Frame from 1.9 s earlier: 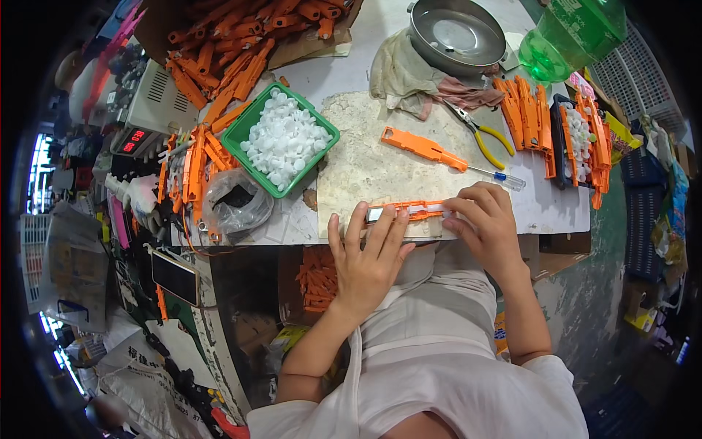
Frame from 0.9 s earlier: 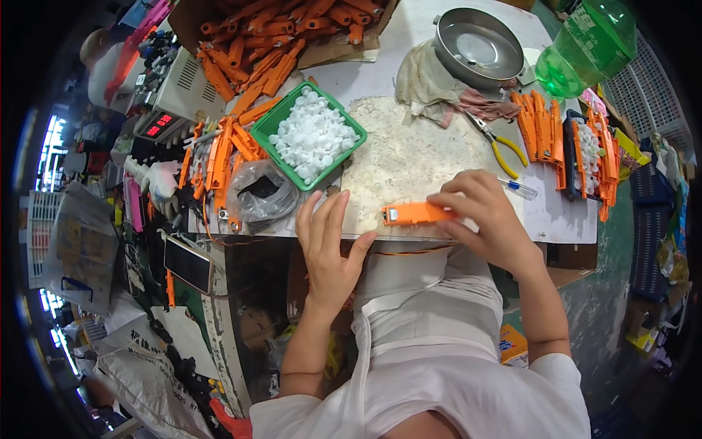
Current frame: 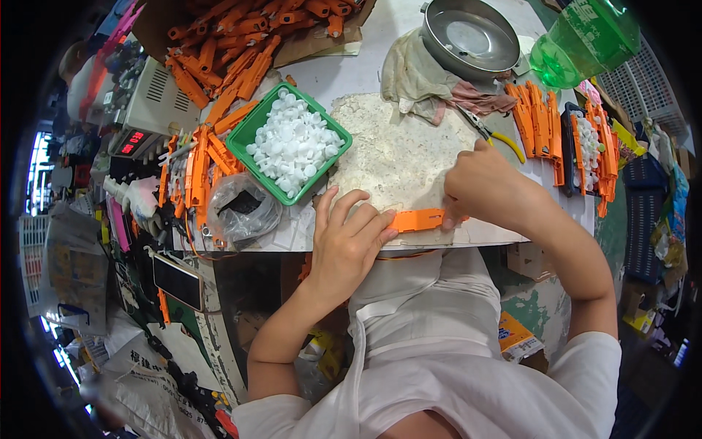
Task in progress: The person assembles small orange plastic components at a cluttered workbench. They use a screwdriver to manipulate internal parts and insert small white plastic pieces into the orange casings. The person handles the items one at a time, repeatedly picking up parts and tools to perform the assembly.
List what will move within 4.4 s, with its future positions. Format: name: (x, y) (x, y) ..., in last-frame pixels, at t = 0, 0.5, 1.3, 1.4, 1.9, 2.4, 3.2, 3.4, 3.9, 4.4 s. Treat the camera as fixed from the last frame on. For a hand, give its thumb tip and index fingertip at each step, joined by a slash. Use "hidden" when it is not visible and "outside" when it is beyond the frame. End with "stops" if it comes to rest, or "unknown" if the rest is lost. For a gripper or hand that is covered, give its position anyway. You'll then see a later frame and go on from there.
orange casing body with internal parts: (421, 224) (422, 220) (439, 226) (456, 240) (475, 273) (459, 277) (437, 247) (436, 248) (428, 241) (445, 207)
orange casing cover: (421, 219) (422, 215) (439, 220) (455, 236) (473, 269) (459, 274) (436, 246) (435, 247) (426, 240) (444, 207)
left hand: (390, 233)/(391, 217) (393, 229)/(393, 216) (414, 238)/(411, 216) (426, 251)/(424, 231) (473, 292)/(467, 264) (460, 295)/(463, 272) (432, 272)/(451, 236) (431, 275)/(450, 238) (428, 269)/(441, 229) (459, 235)/(451, 192)
right hand: (455, 224)/(466, 206) (419, 222)/(431, 196) (462, 236)/(468, 217) (477, 254)/(474, 227) (514, 262)/(492, 250) (476, 249)/(460, 249) (486, 199)/(479, 196) (477, 182)/(469, 178) (498, 208)/(489, 201) (499, 275)/(516, 252)

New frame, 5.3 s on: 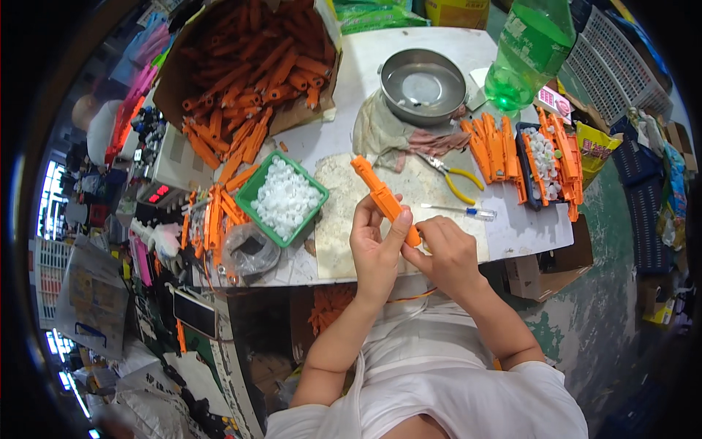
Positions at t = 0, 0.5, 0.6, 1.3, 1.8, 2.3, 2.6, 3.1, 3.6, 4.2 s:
orange casing body with internal parts: (386, 201) (447, 129) (443, 133) (445, 139) (450, 138) (455, 122) (309, 298) hidden hidden hidden
orange casing cover: (386, 201) (447, 129) (443, 133) (445, 139) (450, 138) (455, 122) (309, 298) hidden hidden hidden
yellow and white test plug with wire: (426, 246) (457, 179) (458, 180) (458, 179) (460, 176) (462, 172) (373, 286) (378, 298) (460, 192) (425, 203)
orange casing body with internal parts: hidden hidden hidden hidden hidden hidden hidden hidden (359, 121) (399, 190)
orange casing cover: hidden hidden hidden hidden hidden hidden hidden hidden (359, 121) (399, 190)
left hand: (404, 213)/(385, 191) (400, 231)/(376, 204) (402, 232)/(382, 205) (398, 232)/(395, 219) (405, 224)/(404, 211) (406, 227)/(406, 213) (372, 371)/(379, 379) (284, 72)/(277, 69) (353, 133)/(357, 104) (378, 185)/(389, 159)
right hand: (403, 244)/(420, 235) (444, 165)/(459, 169) (444, 166)/(460, 173) (442, 171)/(456, 175) (444, 168)/(459, 168) (457, 157)/(446, 167) (352, 303)/(356, 295) (351, 310)/(368, 298) (430, 202)/(458, 186) (399, 204)/(420, 193)

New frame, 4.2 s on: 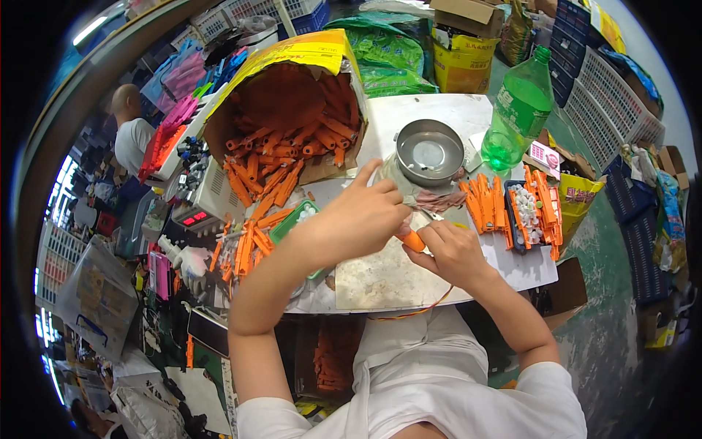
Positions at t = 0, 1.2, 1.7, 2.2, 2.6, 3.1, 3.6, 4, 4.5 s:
screwdriver with clear and blue handle: hidden (460, 256) (442, 279) (445, 279) (440, 289) (443, 296) (440, 309) (445, 309) (476, 263)
orange casing body with internal parts: (409, 237) (385, 279) (403, 296) (403, 301) (400, 288) (408, 294) (404, 284) (410, 289) (410, 289)
orange casing cover: (409, 237) (385, 279) (403, 296) (403, 301) (400, 288) (408, 294) (404, 284) (410, 289) (410, 289)
left hand: (394, 232)/(403, 213) (391, 288)/(388, 264) (408, 309)/(407, 281) (406, 317)/(411, 292) (405, 302)/(406, 277) (411, 311)/(413, 286) (407, 298)/(409, 270) (411, 302)/(412, 275) (409, 296)/(418, 280)
right hand: (408, 249)/(425, 240) (472, 274)/(482, 264) (448, 288)/(445, 279) (452, 289)/(444, 274) (452, 295)/(443, 284) (458, 306)/(448, 291) (452, 316)/(442, 305) (457, 315)/(445, 306) (467, 271)/(466, 261)

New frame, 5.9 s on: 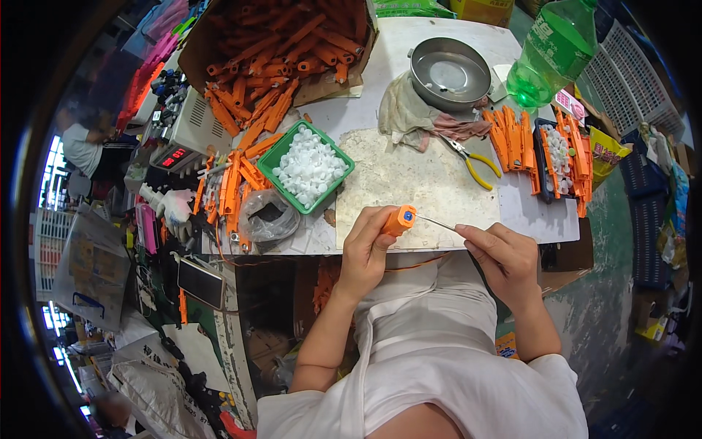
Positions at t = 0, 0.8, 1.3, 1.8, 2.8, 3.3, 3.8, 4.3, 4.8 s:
screwdriver with clear and blue handle: (452, 229) (448, 241) (447, 243) (453, 242) (438, 253) (442, 265) (439, 269) (446, 270) (447, 244)
orange casing body with internal parts: (398, 222) (398, 226) (397, 228) (393, 229) (399, 241) (396, 235) (405, 238) (402, 236) (388, 221)
orange casing cover: (398, 222) (399, 226) (398, 228) (393, 229) (402, 241) (398, 236) (407, 239) (405, 237) (390, 220)
left hand: (397, 235)/(396, 208) (392, 235)/(396, 218) (389, 239)/(394, 217) (389, 243)/(391, 222) (407, 254)/(398, 218) (402, 241)/(397, 211) (413, 245)/(406, 213) (409, 243)/(403, 212) (394, 224)/(390, 201)
right hand: (468, 248)/(460, 225) (460, 257)/(454, 239) (465, 258)/(454, 241) (457, 251)/(449, 238) (456, 268)/(445, 253) (450, 272)/(443, 261) (457, 282)/(446, 268) (452, 275)/(442, 272) (464, 252)/(454, 236)

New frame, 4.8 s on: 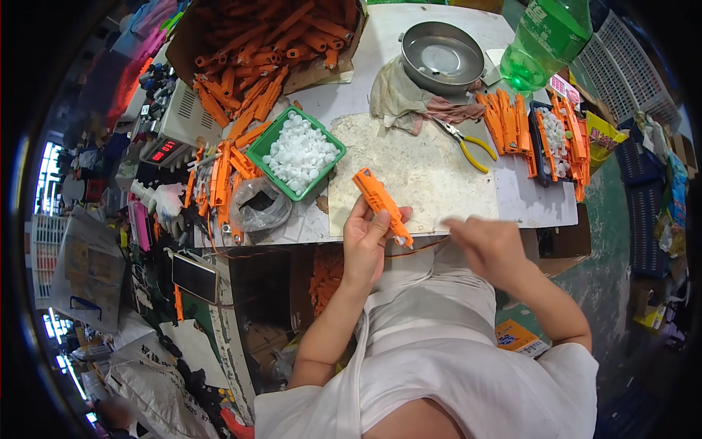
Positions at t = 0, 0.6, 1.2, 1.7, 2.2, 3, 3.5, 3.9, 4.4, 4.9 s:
screwdriver with clear and blue handle: (443, 227) (458, 162) stops
orange casing body with internal parts: (382, 206) (422, 183) (430, 194) (426, 192) (431, 196) (428, 202) stops
orange casing cover: (384, 204) (421, 179) (460, 171) (489, 178) stops
left hand: (388, 209)/(383, 186) (373, 201)/(362, 176) (396, 204)/(394, 196) (414, 226)/(416, 217) (408, 209)/(410, 192) (419, 222)/(426, 205) (419, 222)/(426, 204) (418, 220)/(426, 202) (418, 219)/(424, 203) (409, 219)/(423, 204)
right hand: (461, 236)/(450, 219) (435, 205)/(435, 177) (470, 192)/(473, 171) (432, 235)/(437, 215) (440, 184)/(443, 181) (433, 189)/(436, 186) (436, 212)/(434, 192) stops

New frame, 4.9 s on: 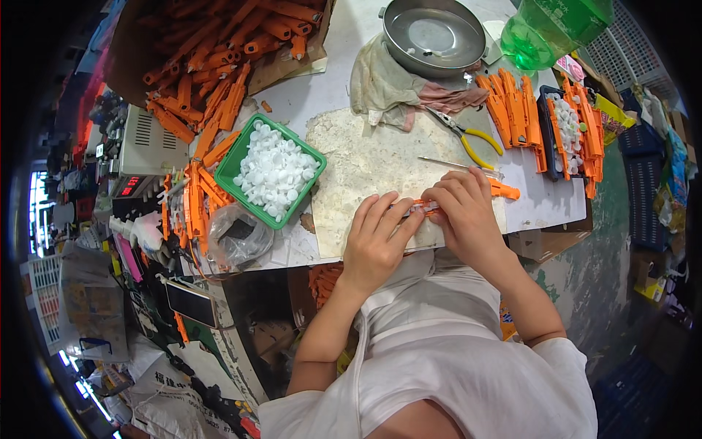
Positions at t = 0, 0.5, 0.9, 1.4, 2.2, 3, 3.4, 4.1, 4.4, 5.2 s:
small white plastic piece: hidden hidden hidden hidden hidden hidden hidden hidden (375, 224) (437, 247)
left hand: (405, 227)/(420, 212) (408, 221)/(413, 206) (410, 209)/(412, 197) (409, 209)/(408, 201) (536, 190)/(545, 182) (451, 123)/(453, 110) (256, 168)/(247, 162) (258, 183)/(249, 175) (357, 233)/(371, 210) (414, 250)/(445, 230)
right hand: (436, 215)/(429, 198) (432, 219)/(429, 193) (422, 219)/(423, 195) (419, 217)/(424, 196) (567, 208)/(564, 208) (538, 227)/(537, 231) (465, 241)/(470, 240) (442, 259)/(452, 255) (453, 241)/(465, 238) (441, 255)/(456, 250)

